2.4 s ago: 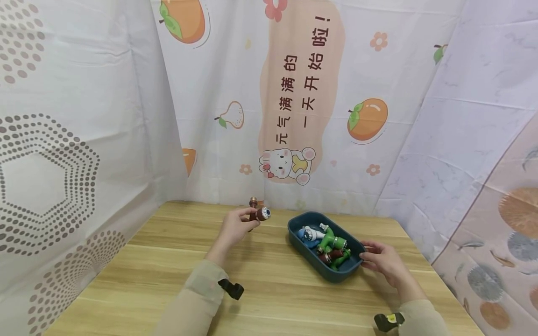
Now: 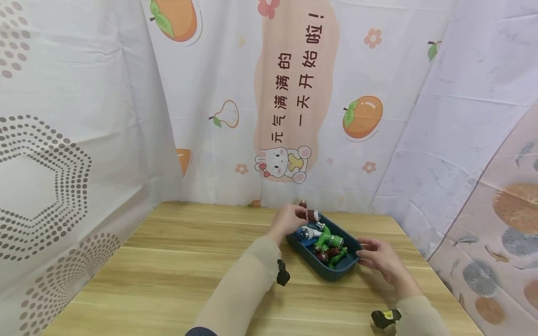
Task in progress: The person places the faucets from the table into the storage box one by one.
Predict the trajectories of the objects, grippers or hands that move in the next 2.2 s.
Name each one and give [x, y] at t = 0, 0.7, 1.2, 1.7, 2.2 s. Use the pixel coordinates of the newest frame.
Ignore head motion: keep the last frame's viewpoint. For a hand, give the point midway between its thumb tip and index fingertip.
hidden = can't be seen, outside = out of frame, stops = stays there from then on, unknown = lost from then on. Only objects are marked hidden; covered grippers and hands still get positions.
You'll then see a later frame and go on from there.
left hand: [307, 219] [303, 219] [300, 219] [294, 212] unknown

